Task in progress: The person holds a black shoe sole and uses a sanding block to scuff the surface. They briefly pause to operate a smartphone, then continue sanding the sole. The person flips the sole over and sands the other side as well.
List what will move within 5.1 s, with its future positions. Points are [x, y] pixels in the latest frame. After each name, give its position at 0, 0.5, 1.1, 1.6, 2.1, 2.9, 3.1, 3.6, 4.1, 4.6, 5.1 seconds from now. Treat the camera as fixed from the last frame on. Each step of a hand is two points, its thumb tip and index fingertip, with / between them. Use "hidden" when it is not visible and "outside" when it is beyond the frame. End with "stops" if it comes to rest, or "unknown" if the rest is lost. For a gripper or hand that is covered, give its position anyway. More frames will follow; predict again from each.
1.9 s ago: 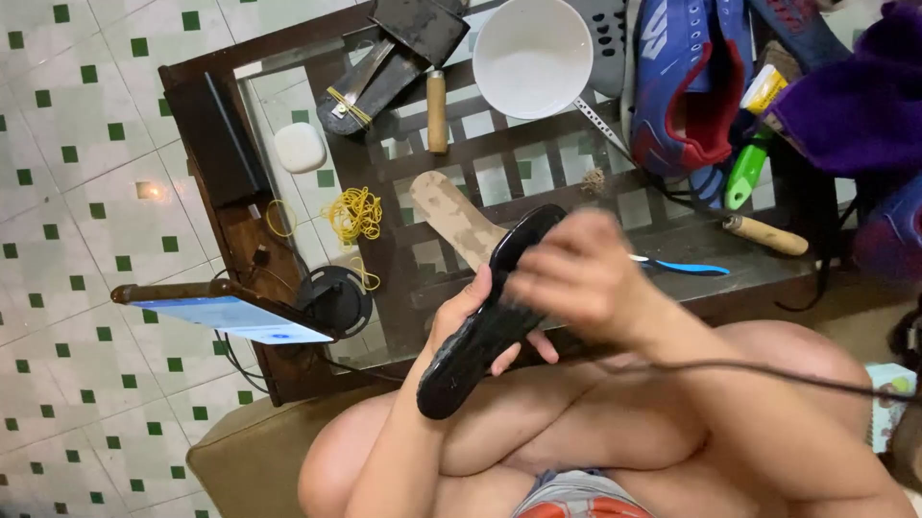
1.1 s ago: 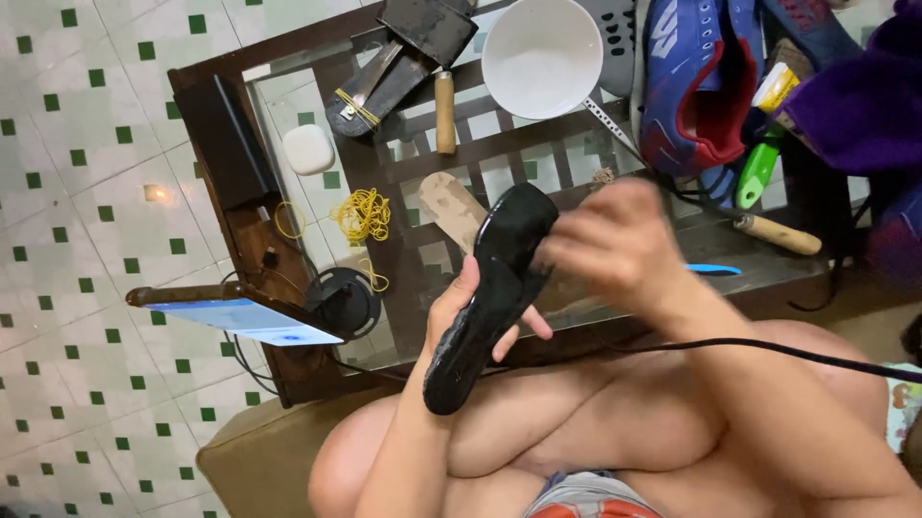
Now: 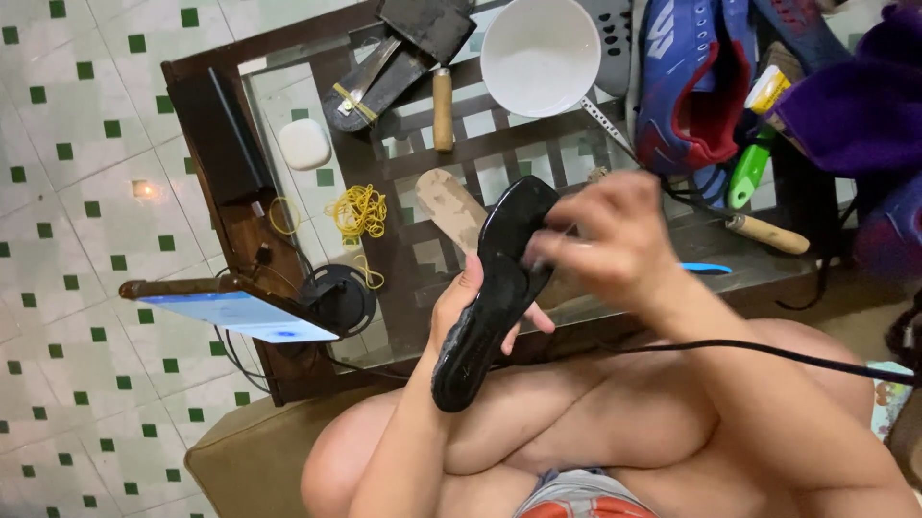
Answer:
glossy black shoe sole: [494, 295] [497, 289] [501, 304] [508, 304] [472, 285] [475, 291] [479, 295] [487, 300] [503, 312] [501, 295] [470, 285]
dark red sandpaper strip: [536, 256] [562, 216] [552, 234] [581, 191] [588, 182] stops
blue and white toothbrush: [694, 268] [694, 268] [694, 268] [694, 268] [694, 268] [591, 247] [624, 212] [588, 248] [612, 210] [587, 262] [601, 243]
left hand: [465, 244]/[525, 281] [463, 250]/[521, 272] [486, 259]/[530, 250] [491, 258]/[534, 246] [467, 270]/[480, 251] [473, 286]/[487, 257] [467, 292]/[512, 276] [481, 292]/[509, 272] [504, 306]/[528, 267] [522, 318]/[524, 242] [475, 294]/[480, 268]
right hand: [533, 246]/[532, 243] [568, 203]/[562, 209] [553, 210]/[544, 224] [596, 171]/[581, 179] [612, 262]/[616, 242] [545, 256]/[550, 258] [571, 210]/[582, 220] [541, 253]/[531, 260] [560, 202]/[556, 207] [541, 264]/[528, 274] [563, 250]/[577, 236]

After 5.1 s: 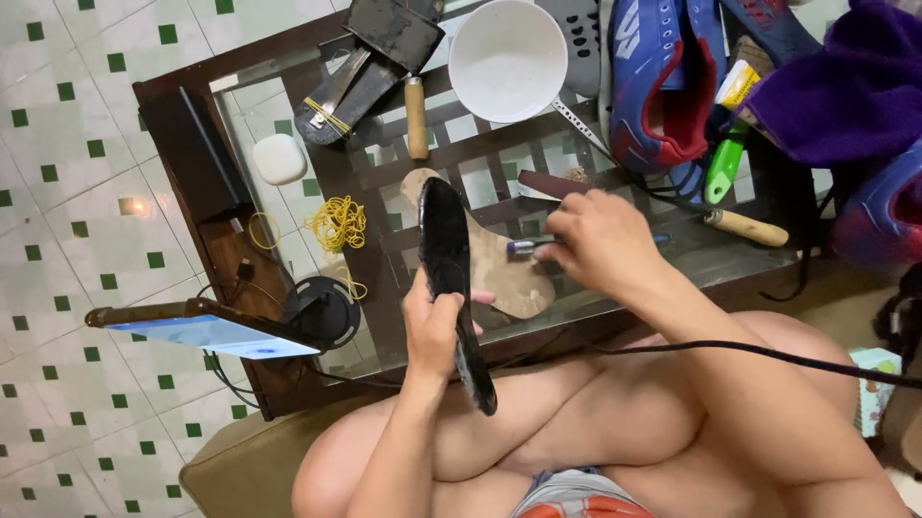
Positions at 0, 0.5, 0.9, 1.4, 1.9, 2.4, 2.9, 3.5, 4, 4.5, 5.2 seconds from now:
glossy black shoe sole: [454, 291] [455, 279] [451, 271] [448, 269] [433, 265] stops
dark red sandpaper strip: [555, 186] [555, 178] [590, 165] [582, 169] [575, 161] stops
left hand: [459, 300]/[463, 273] [465, 271]/[443, 256] [459, 279]/[389, 233] [451, 270]/[400, 228] [443, 278]/[459, 276] [408, 409]/[401, 405] [224, 381]/[152, 308] [262, 359]/[199, 304] stops
right hand: [546, 252]/[559, 237] [561, 181]/[566, 177] [579, 192]/[573, 154] [568, 177]/[569, 191] [576, 165]/[569, 181] [580, 175]/[572, 167] [578, 176]/[571, 165] [585, 174]/[574, 160] stops

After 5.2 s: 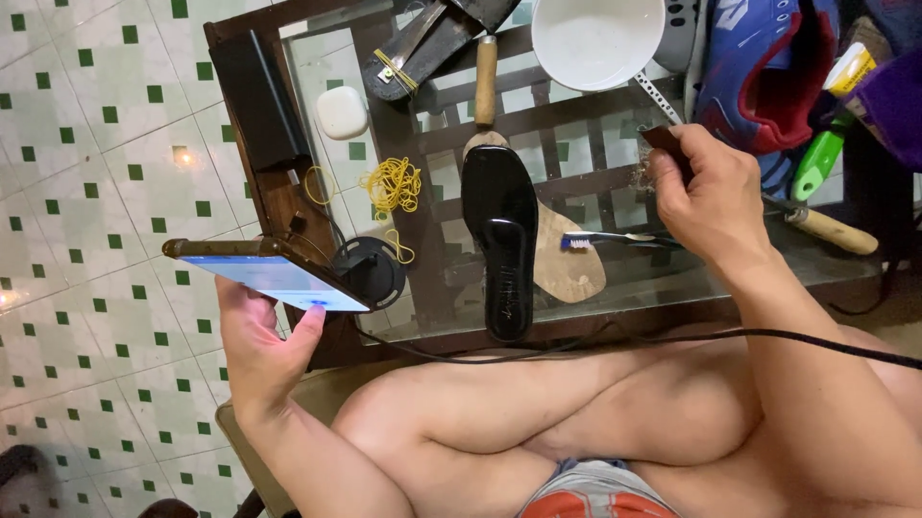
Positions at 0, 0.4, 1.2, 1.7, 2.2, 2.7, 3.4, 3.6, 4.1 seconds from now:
glossy black shoe sole: [503, 240] [503, 240] [503, 240] [503, 240] [503, 240] [498, 227] [520, 248] [525, 246] [543, 258]
dark red sandpaper strip: [663, 142] [665, 141] [667, 142] [666, 142] [655, 137] [663, 133] [559, 265] [596, 214] [638, 164]
left hand: [316, 315]/[261, 251] [317, 315]/[259, 251] [315, 315]/[258, 250] [295, 328]/[242, 261] [521, 287]/[513, 257] [528, 243]/[460, 197] [532, 219]/[522, 184] [530, 229]/[530, 196] [553, 244]/[547, 198]
right hand: [666, 158]/[660, 142] [672, 156]/[660, 137] [677, 164]/[660, 143] [679, 164]/[660, 143] [662, 157]/[648, 134] [662, 147]/[651, 138] [587, 234]/[565, 249] [620, 179]/[599, 201] [668, 149]/[636, 165]

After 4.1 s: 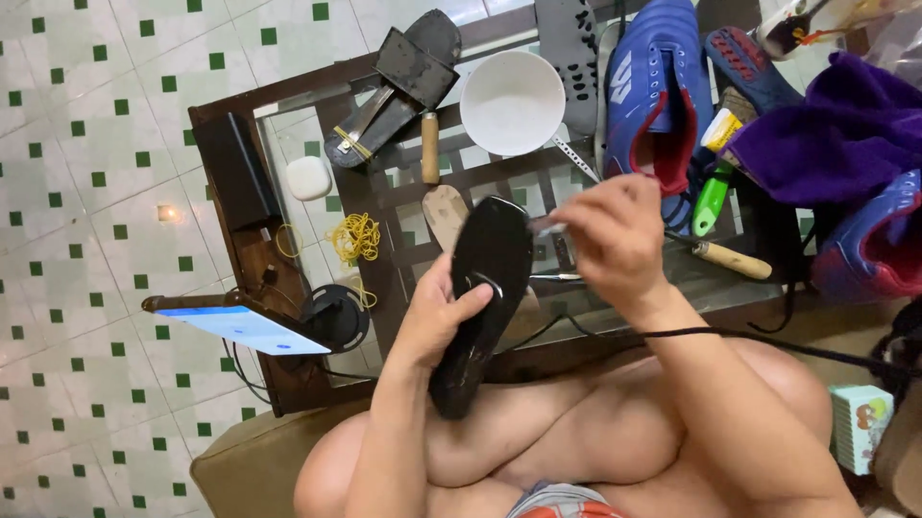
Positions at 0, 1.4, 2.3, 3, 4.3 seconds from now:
glossy black shoe sole: [481, 304] [438, 314] [428, 304] [456, 322] [441, 323]
dark red sandpaper strip: [543, 224] [564, 260] [510, 276] stops
blue and white toothbrush: [573, 279] [573, 279] [566, 295] [518, 302] [516, 255]
left hand: [493, 291]/[488, 249] [455, 301]/[446, 262] [363, 248]/[449, 240] [387, 245]/[493, 281] [389, 246]/[475, 262]
right hand: [562, 213]/[541, 225] [575, 269]/[579, 266] [578, 294]/[584, 276] [525, 285]/[531, 282] [529, 256]/[533, 255]

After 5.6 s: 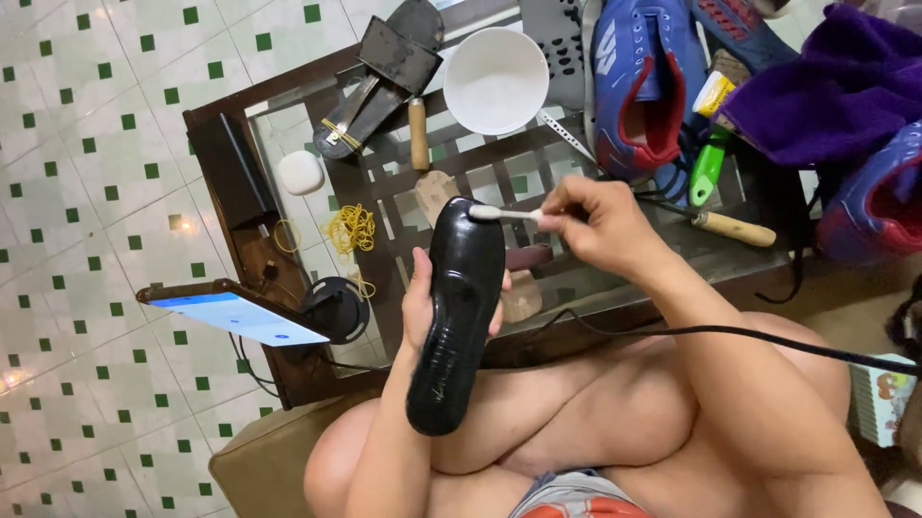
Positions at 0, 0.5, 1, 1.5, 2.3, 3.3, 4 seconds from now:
glossy black shoe sole: [458, 311] [479, 319] [509, 309] [569, 256] [578, 229] [586, 222] [591, 217]
blue and white toothbrush: [545, 216] [544, 244] [557, 210] [654, 168] [678, 161] [683, 161] [691, 158]
left hand: [399, 233]/[503, 263] [497, 299]/[507, 291] [542, 297]/[529, 285] [483, 262]/[486, 251] [301, 357]/[262, 305] [322, 326]/[201, 301] [281, 323]/[202, 291]
right hand: [537, 235]/[545, 231] [539, 253]/[544, 253] [529, 244]/[530, 224] [619, 183]/[622, 190] [639, 165]/[636, 182] [646, 161]/[640, 174] [652, 160]/[645, 173]

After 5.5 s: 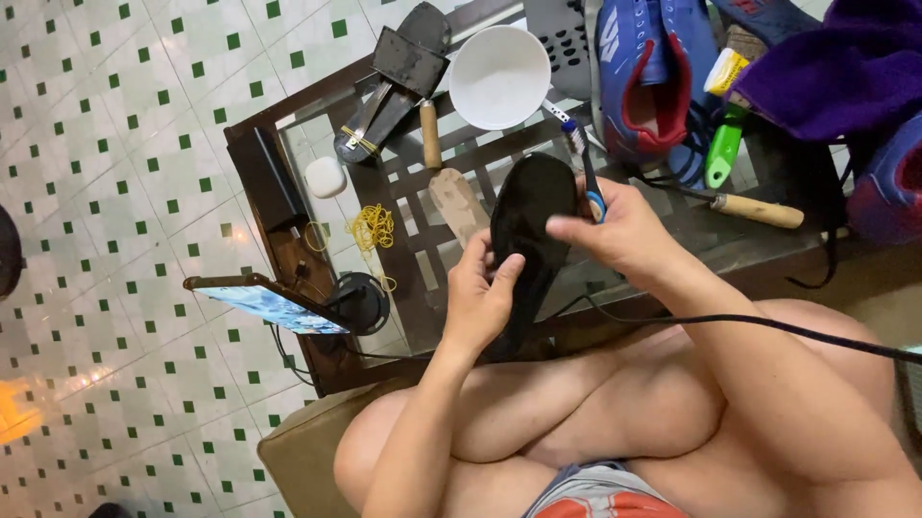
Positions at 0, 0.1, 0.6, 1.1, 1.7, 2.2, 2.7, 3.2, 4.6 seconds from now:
glossy black shoe sole: [526, 256] [522, 260] [487, 264] [497, 269] [485, 265] [477, 266] [459, 253] [439, 270] [430, 266]
blue and white toothbrush: [589, 184] [592, 186] [570, 242] [600, 194] [556, 251] [565, 232] [591, 227] [628, 229] [667, 228]
tan worn insole: [465, 219] [465, 219] [465, 219] [465, 219] [465, 219] [465, 219] [465, 219] [465, 219] [453, 246]
left hand: [516, 258]/[510, 236] [506, 254]/[508, 241] [458, 245]/[477, 246] [470, 253]/[481, 257] [482, 254]/[474, 240] [466, 256]/[463, 243] [437, 239]/[444, 222] [398, 233]/[466, 249] [463, 257]/[407, 250]
right hand: [548, 221]/[557, 211] [561, 192]/[568, 215] [543, 234]/[568, 248] [568, 200]/[581, 199] [546, 249]/[561, 256] [551, 237]/[567, 249] [578, 228]/[586, 236] [611, 233]/[633, 233] [513, 266]/[525, 244]

